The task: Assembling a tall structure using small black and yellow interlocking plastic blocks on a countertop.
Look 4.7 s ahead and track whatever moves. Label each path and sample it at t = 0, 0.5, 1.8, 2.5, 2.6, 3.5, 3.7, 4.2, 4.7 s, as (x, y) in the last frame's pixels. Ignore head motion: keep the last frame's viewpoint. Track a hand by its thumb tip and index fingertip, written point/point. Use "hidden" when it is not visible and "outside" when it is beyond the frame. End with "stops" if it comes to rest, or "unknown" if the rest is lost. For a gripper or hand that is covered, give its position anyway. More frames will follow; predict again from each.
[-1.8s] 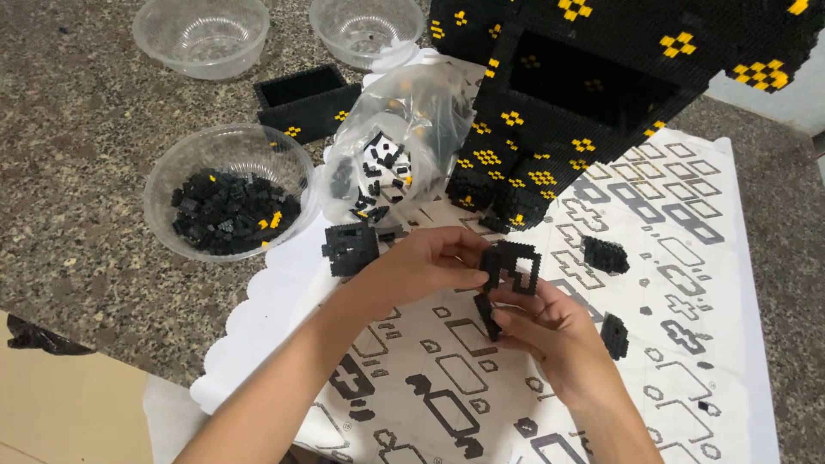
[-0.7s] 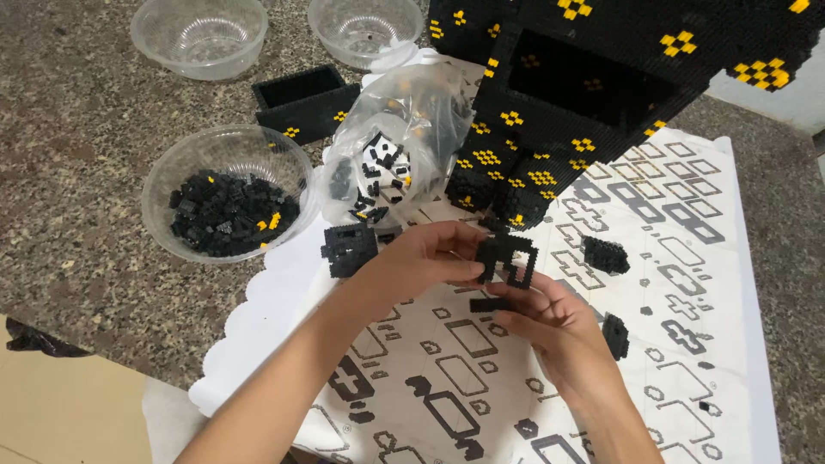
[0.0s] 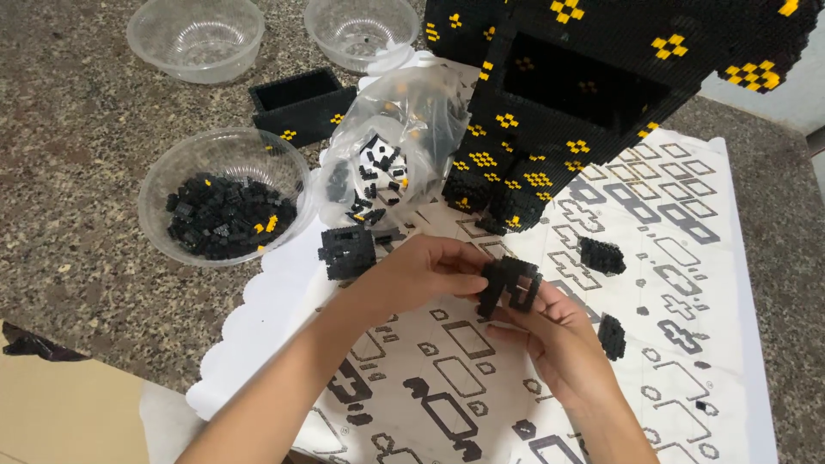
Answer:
small flat black block piece: (489, 302) (483, 294) (486, 265) (474, 254) (473, 254) (479, 268) (478, 268) (475, 274) (482, 276)
left hand: (483, 285)/(493, 269) (482, 280)/(494, 271) (484, 280)/(493, 260) (477, 263)/(495, 242) (477, 262)/(493, 244) (483, 276)/(491, 260) (482, 274)/(489, 258) (477, 271)/(488, 263) (481, 276)/(494, 265)
right hand: (508, 304)/(498, 283) (527, 313)/(511, 274) (512, 300)/(511, 259) (518, 295)/(512, 272) (515, 296)/(511, 273) (508, 299)/(503, 272) (509, 298)/(504, 272) (508, 296)/(503, 271) (524, 296)/(515, 265)

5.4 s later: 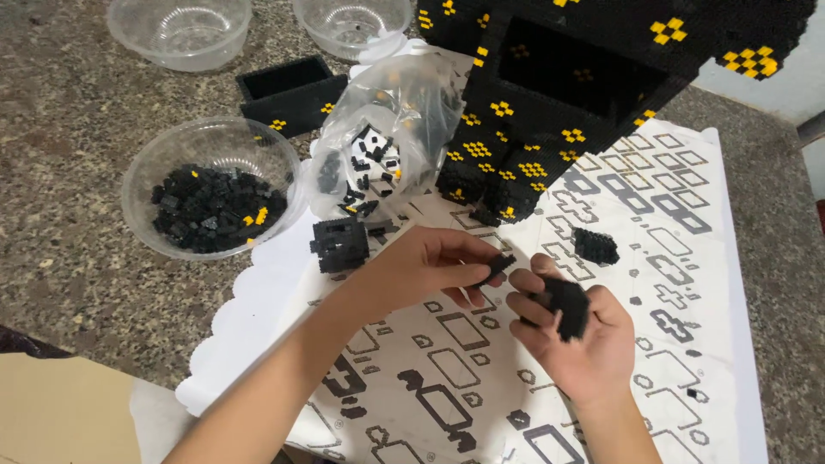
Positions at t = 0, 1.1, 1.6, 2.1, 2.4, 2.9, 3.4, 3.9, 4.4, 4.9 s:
black block frame assembly: (565, 307) (543, 294) (543, 294) (539, 293) (538, 294) (539, 293) (537, 294) (538, 292) (519, 284) (565, 305)
small flat black block piece: (498, 267) (487, 253) (486, 245) (486, 248) (486, 249) (483, 244) (484, 245) (483, 249) (484, 254) (505, 281)
left hand: (485, 275)/(504, 260) (476, 271)/(502, 255) (474, 267)/(496, 253) (471, 266)/(492, 240) (473, 268)/(494, 247) (474, 261)/(493, 251) (475, 266)/(493, 251) (477, 263)/(491, 259) (478, 266)/(492, 263) (493, 294)/(512, 283)
right hand: (574, 309)/(549, 276) (565, 285)/(549, 265) (564, 285)/(549, 268) (562, 284)/(546, 263) (561, 285)/(544, 263) (560, 286)/(545, 265) (558, 285)/(542, 263) (559, 284)/(542, 262) (530, 288)/(529, 257) (586, 254)/(528, 254)

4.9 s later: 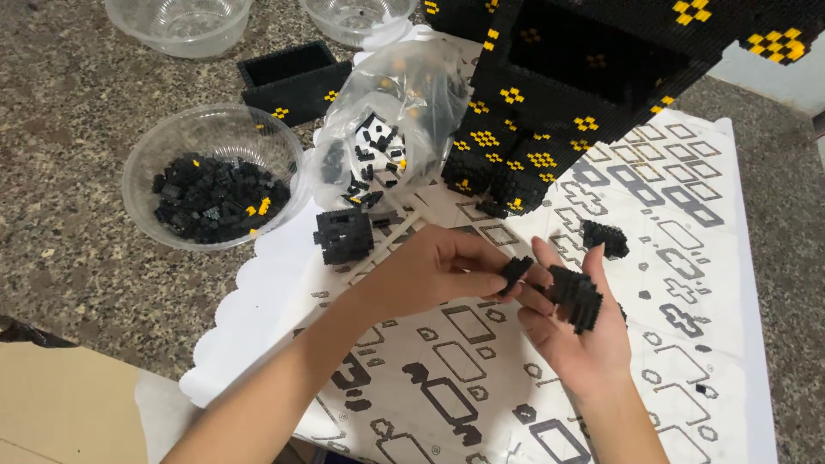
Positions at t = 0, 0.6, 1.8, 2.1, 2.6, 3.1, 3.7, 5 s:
black block frame assembly: (574, 298) (559, 300) (545, 276) (543, 275) (543, 277) (544, 277) (526, 266) (505, 265)
small flat black block piece: (514, 273) (526, 275) (520, 275) (521, 275) (526, 281) (527, 281) (538, 288) (427, 194)
left hand: (502, 286)/(521, 275) (514, 290)/(524, 279) (506, 282)/(523, 268) (508, 285)/(518, 271) (503, 300)/(523, 278) (506, 302)/(522, 279) (527, 311)/(530, 286) (430, 195)/(440, 185)
right hand: (597, 246)/(536, 246) (636, 263)/(546, 270) (559, 266)/(557, 256) (558, 266)/(558, 255) (566, 268)/(563, 258) (564, 269)/(564, 258) (535, 270)/(532, 256) (529, 277)/(516, 255)

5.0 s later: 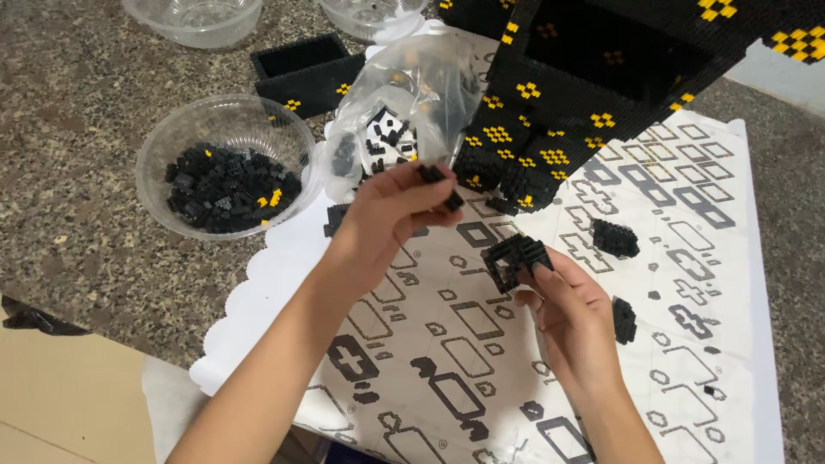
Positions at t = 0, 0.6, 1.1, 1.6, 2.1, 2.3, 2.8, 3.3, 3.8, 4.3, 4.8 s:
black block frame assembly: (516, 260) (513, 264) (528, 252) (534, 251) (532, 251) (530, 252) (522, 256) (526, 254) (530, 255) (532, 260) (535, 264)
small flat black block piece: (441, 187) (461, 209) (463, 209) (487, 231) (488, 232) (489, 233) (479, 217) (490, 226) (503, 241) (508, 243) (518, 252)
left hand: (444, 188)/(455, 178) (469, 210)/(471, 200) (463, 212)/(484, 184) (480, 232)/(501, 206) (483, 246)/(506, 206) (489, 247)/(511, 215) (478, 226)/(502, 193) (489, 241)/(507, 217) (503, 253)/(517, 237) (506, 257)/(521, 233) (513, 269)/(514, 249)
right hand: (540, 273)/(527, 251) (538, 275)/(523, 256) (550, 266)/(547, 267) (552, 266)/(558, 271) (550, 266)/(555, 269) (551, 267)/(552, 264) (547, 270)/(535, 246) (552, 275)/(540, 251) (548, 267)/(521, 242) (544, 279)/(527, 242) (543, 276)/(556, 247)

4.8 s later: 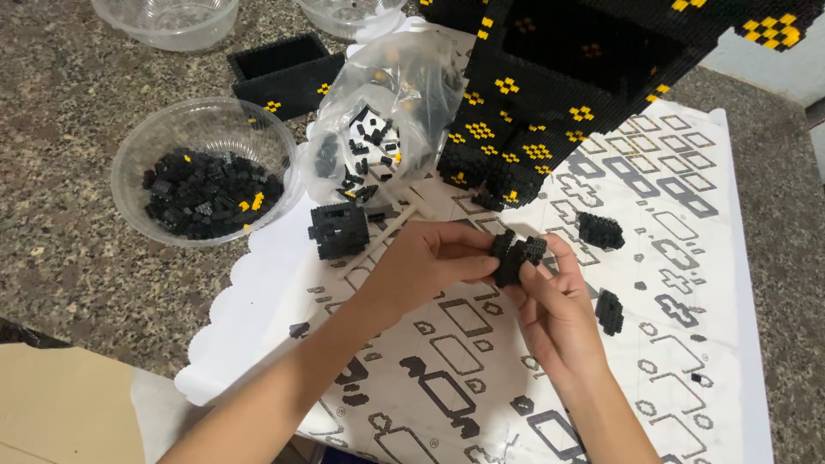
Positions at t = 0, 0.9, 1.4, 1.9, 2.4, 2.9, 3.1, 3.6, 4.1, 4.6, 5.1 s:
left hand: (497, 265)/(498, 245) (493, 262)/(502, 243) (490, 264)/(500, 245) (480, 264)/(490, 243) (483, 270)/(490, 247) (484, 265)/(492, 247) (482, 264)/(493, 247) (483, 268)/(497, 249) (488, 274)/(506, 253) (504, 270)/(502, 261) (509, 273)/(511, 251)
right hand: (529, 271)/(542, 241) (529, 270)/(548, 241) (529, 271)/(548, 240) (520, 275)/(536, 243) (521, 273)/(540, 243) (524, 272)/(542, 244) (525, 272)/(543, 244) (526, 273)/(544, 247) (527, 270)/(544, 242) (510, 270)/(525, 237) (511, 279)/(519, 247)

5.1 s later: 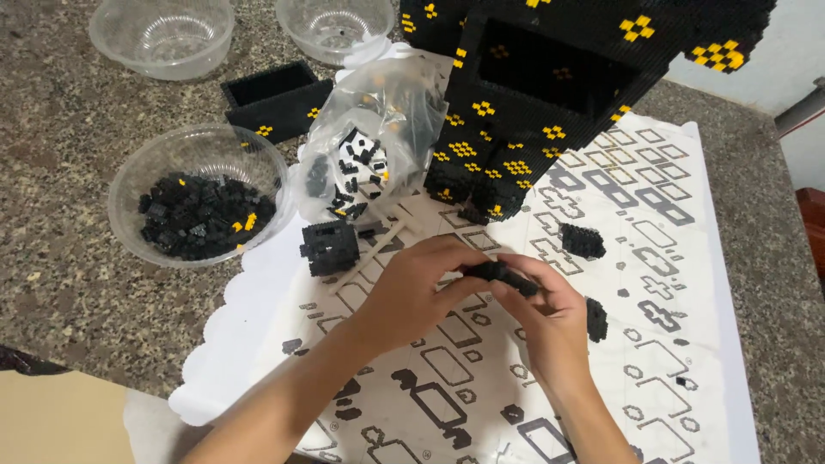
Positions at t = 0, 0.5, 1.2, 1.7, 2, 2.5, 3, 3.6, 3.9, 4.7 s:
black block frame assembly: (503, 276) (503, 277) (503, 297) (494, 297) stops
small white plastic hammer: (370, 254) (370, 254) (402, 239) (469, 287) (458, 303) (454, 302) (454, 311) (461, 290) (456, 295) (469, 291)
left hand: (490, 284)/(492, 264) (485, 284)/(488, 270) (350, 296)/(392, 257) (432, 324)/(453, 295) (429, 339)/(435, 308) (385, 356)/(430, 312) (413, 357)/(437, 319) (428, 316)/(440, 320) (411, 327)/(431, 335) (433, 320)/(451, 302)
right hand: (495, 290)/(502, 259) (492, 285)/(492, 264) (485, 306)/(490, 261) (501, 315)/(496, 275) (507, 316)/(497, 268) stops

